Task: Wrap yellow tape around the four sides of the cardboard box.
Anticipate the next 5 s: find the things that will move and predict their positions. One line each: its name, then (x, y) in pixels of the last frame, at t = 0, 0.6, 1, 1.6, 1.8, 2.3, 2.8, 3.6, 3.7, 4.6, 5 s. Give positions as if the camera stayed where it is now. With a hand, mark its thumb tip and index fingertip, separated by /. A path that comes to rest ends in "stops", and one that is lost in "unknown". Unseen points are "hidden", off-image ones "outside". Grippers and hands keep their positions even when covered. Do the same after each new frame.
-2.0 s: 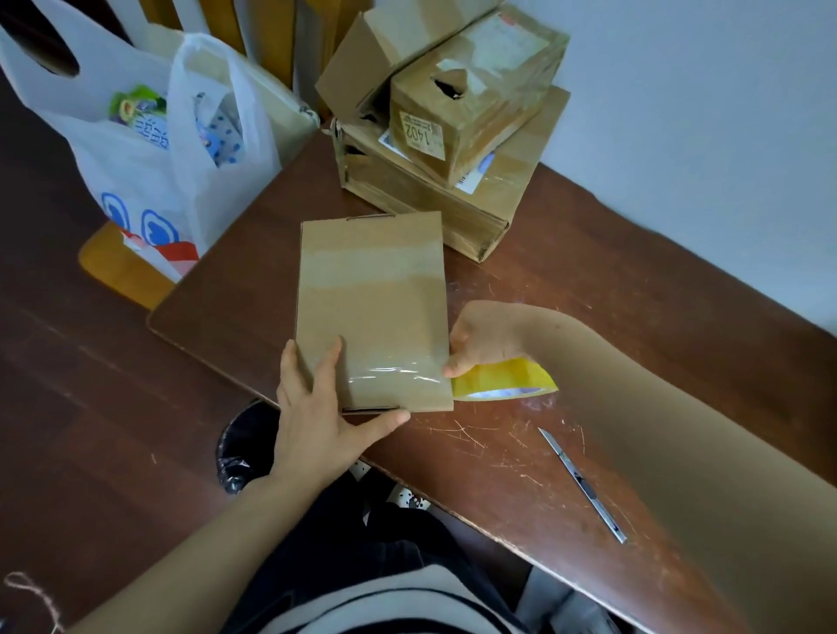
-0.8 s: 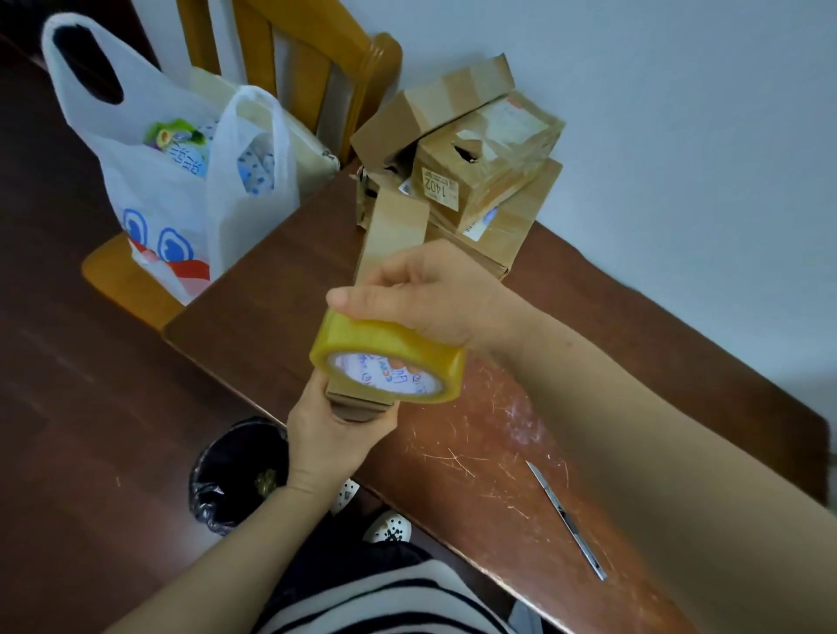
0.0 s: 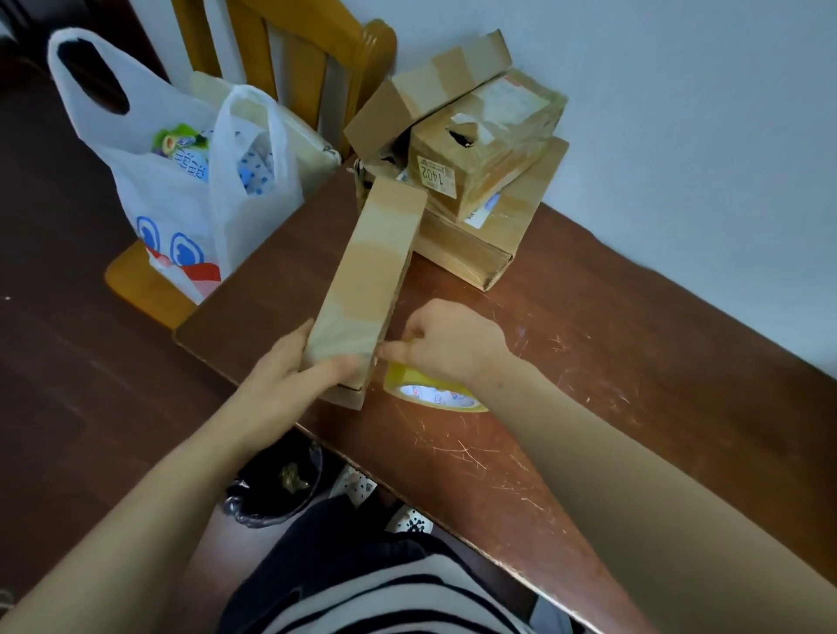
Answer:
flat cardboard box: (368, 290) (347, 316) (350, 319) (356, 326) (357, 326) (360, 325) (361, 326) (379, 321) (376, 325) (368, 394) (362, 392)
yellow tape roll: (435, 386) (389, 382) (319, 370) (448, 385) (469, 394) (461, 402) (471, 406) (490, 383) (487, 385) (487, 372) (508, 341)
silver utility knife: (580, 511) (580, 511) (580, 511) (580, 511) (580, 511) hidden hidden (580, 494) (579, 496) (535, 422) (540, 373)
left hand: (359, 362)/(351, 318) (285, 372)/(298, 356) (285, 370)/(287, 358) (292, 362)/(270, 332) (293, 363)/(270, 335) (296, 370)/(317, 345) (414, 440)/(409, 383) (471, 415)/(471, 363) (454, 409)/(466, 360) (460, 398)/(453, 363) (464, 399)/(474, 334)
right hand: (374, 340)/(407, 351) (363, 371)/(383, 385) (270, 337)/(335, 341) (381, 357)/(444, 369) (416, 365)/(469, 382) (432, 376)/(447, 384) (431, 369)/(461, 392) (553, 497)/(583, 467) (563, 498)/(584, 472) (500, 362)/(493, 380) (472, 369)/(490, 354)

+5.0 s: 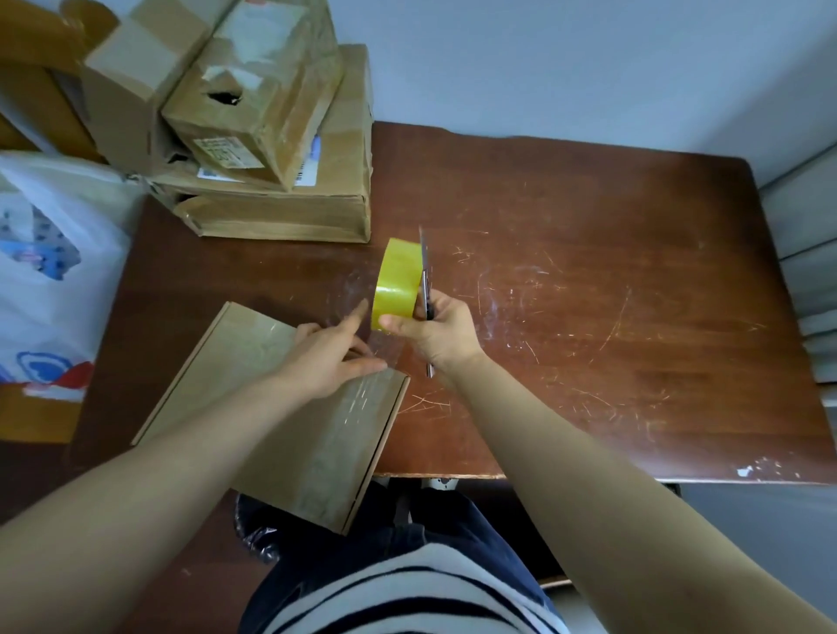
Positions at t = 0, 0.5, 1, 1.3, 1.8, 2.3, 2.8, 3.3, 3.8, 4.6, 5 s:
flat cardboard box: (277, 413) (307, 407) stops
yellow tape roll: (398, 284) (400, 281) (406, 284) (402, 275) (397, 273) (395, 269) (391, 267) (373, 250) (367, 244) (369, 248) (360, 242)
silver utility knife: (426, 303) (449, 303) (440, 372) (436, 366) (464, 360) (446, 351) (418, 367) (460, 357) (496, 349) (506, 362) (506, 362)
left hand: (391, 358)/(371, 292) (396, 328)/(399, 314) (402, 318)/(405, 307) (400, 309)/(399, 301) (388, 322)/(395, 296) (384, 323)/(390, 296) (384, 317)/(386, 289) (375, 300)/(374, 270) (372, 297)/(372, 267) (358, 303)/(359, 281) (356, 296)/(356, 274)
right hand: (379, 329)/(388, 305) (421, 278)/(415, 284) (431, 372)/(433, 370) (429, 353)/(425, 356) (443, 353)/(426, 335) (429, 349)/(412, 332) (405, 367)/(392, 357) (435, 341)/(424, 334) (455, 330)/(453, 324) (344, 387)/(370, 328) (326, 437)/(355, 363)

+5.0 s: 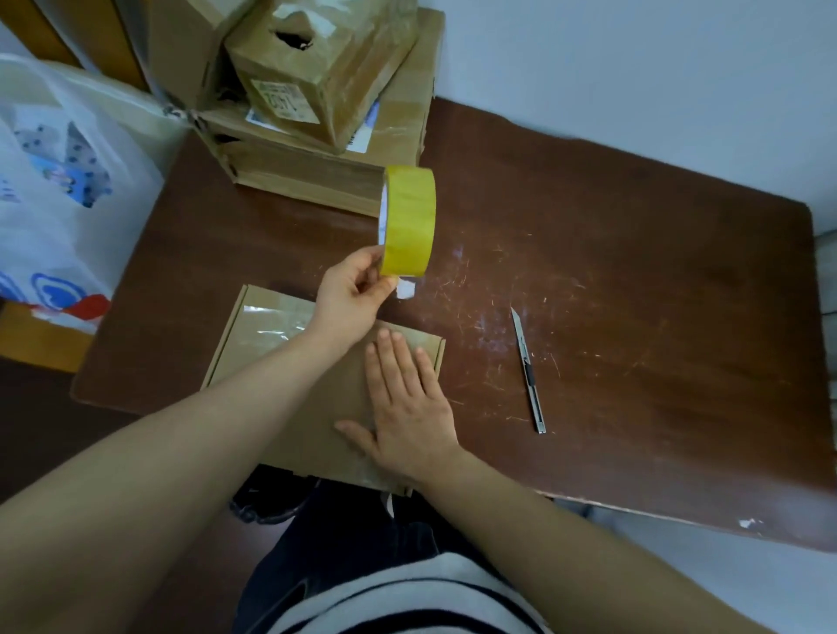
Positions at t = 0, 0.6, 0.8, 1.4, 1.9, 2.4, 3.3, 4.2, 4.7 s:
flat cardboard box: (324, 390) (324, 391) (330, 394) (329, 407) stops
yellow tape roll: (407, 222) (393, 212) (380, 216) (394, 333) (209, 271) (242, 292) (314, 265) (318, 247) (320, 245)
left hand: (392, 278)/(396, 255) (386, 275)/(388, 247) (384, 285)/(385, 254) (355, 397)/(358, 336) (156, 330)/(137, 259) (157, 401)/(100, 390) (205, 479)/(145, 510) (235, 467)/(204, 479) (264, 463)/(225, 452)
right hand: (339, 417)/(379, 347) (386, 371)/(433, 308) (395, 372)/(408, 331) (327, 367)/(369, 324) (143, 264)/(186, 267) (146, 307)/(226, 259) (269, 301)/(299, 264) (285, 288)/(282, 283) (285, 291)/(278, 285)

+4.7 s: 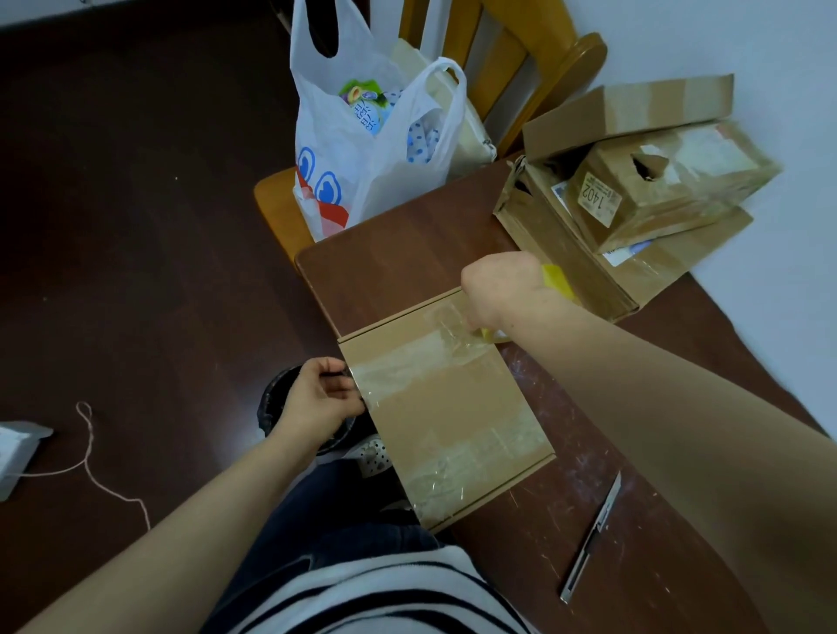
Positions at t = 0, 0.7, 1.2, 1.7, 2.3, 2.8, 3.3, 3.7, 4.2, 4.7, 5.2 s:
flat cardboard box: (445, 405) (447, 401) (411, 368) (411, 364) (395, 349) (400, 349) (389, 347) (430, 374) (432, 360) (389, 322) (414, 347)
yellow tape roll: (532, 299) (540, 301) (536, 335) (536, 338) (524, 346) (517, 355) (516, 359) (564, 368) (488, 277) (517, 333) (505, 340)
left hand: (362, 403)/(346, 372) (420, 410)/(359, 347) (366, 356)/(349, 311) (445, 344)/(400, 291) (471, 379)/(465, 307) (402, 318)/(373, 267) (470, 390)/(435, 289) (480, 400)/(455, 294) (481, 396)/(426, 272) (415, 303)/(394, 264) (420, 320)/(422, 292)
right hand: (477, 307)/(482, 301) (476, 308)/(490, 301) (497, 317)/(504, 318) (493, 315)/(495, 315) (490, 317)/(492, 318) (494, 323)/(505, 344) (494, 327)/(502, 345) (524, 310)/(550, 338) (469, 187)/(472, 224) (501, 268)/(524, 326) (475, 298)/(511, 333)

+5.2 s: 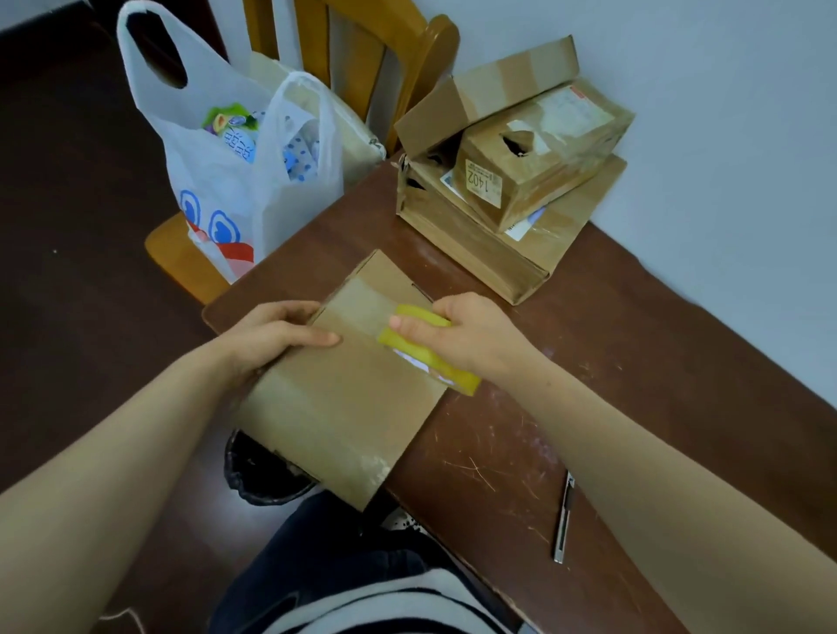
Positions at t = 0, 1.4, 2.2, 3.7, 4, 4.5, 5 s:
flat cardboard box: (347, 379) (354, 364) (350, 369) (358, 400) (352, 369) (373, 378) (368, 376)
yellow tape roll: (429, 350) (474, 414) (470, 416) (456, 317) (392, 255) (447, 353) (399, 320)
left hand: (343, 351)/(341, 319) (413, 398)/(334, 279) (397, 362)/(387, 302) (394, 385)/(415, 332) (396, 360)/(355, 268) (381, 350)/(376, 323) (390, 364)/(376, 274)
right hand: (387, 318)/(434, 340) (438, 370)/(463, 418) (429, 377)/(443, 385) (432, 261)/(440, 300) (361, 183)/(375, 242) (414, 298)/(431, 345) (368, 273)/(384, 320)

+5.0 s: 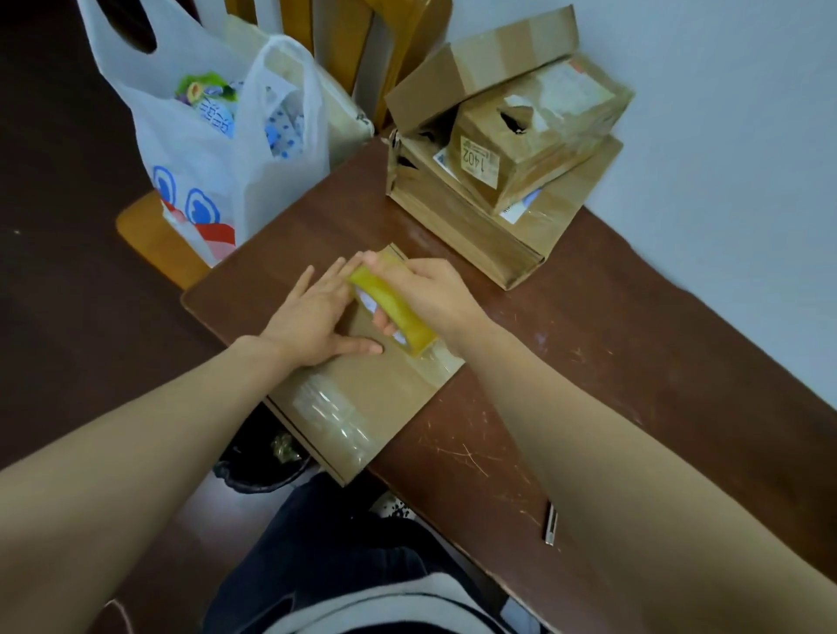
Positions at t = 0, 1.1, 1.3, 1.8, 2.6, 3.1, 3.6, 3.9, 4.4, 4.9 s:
flat cardboard box: (360, 363) (368, 359) (367, 359) (367, 359) (370, 355) (386, 369) (455, 422) stops
yellow tape roll: (392, 305) (485, 422) (483, 421) (481, 422) (485, 423) (534, 475) (558, 430) (572, 403) (597, 392) (600, 380)
silver utility knife: (584, 517) (584, 517) (584, 517) (584, 517) (584, 517) (584, 517) (584, 517) (584, 517) (590, 491) (558, 495)
left hand: (382, 351)/(366, 257) (388, 334)/(385, 271) (436, 408)/(435, 334) (432, 409)/(433, 318) (444, 408)/(456, 339) (442, 385)/(459, 328) (517, 430)/(543, 401) (530, 418)/(542, 405) (547, 408)/(565, 394) (537, 398)/(565, 383)
right hand: (359, 255)/(376, 305) (440, 379)/(457, 387) (442, 381)/(457, 395) (440, 378)/(456, 394) (451, 377)/(468, 404) (508, 411)/(538, 450) (537, 384)/(541, 373) (604, 393)/(604, 382) (551, 506)/(571, 497) (526, 475)/(520, 478)

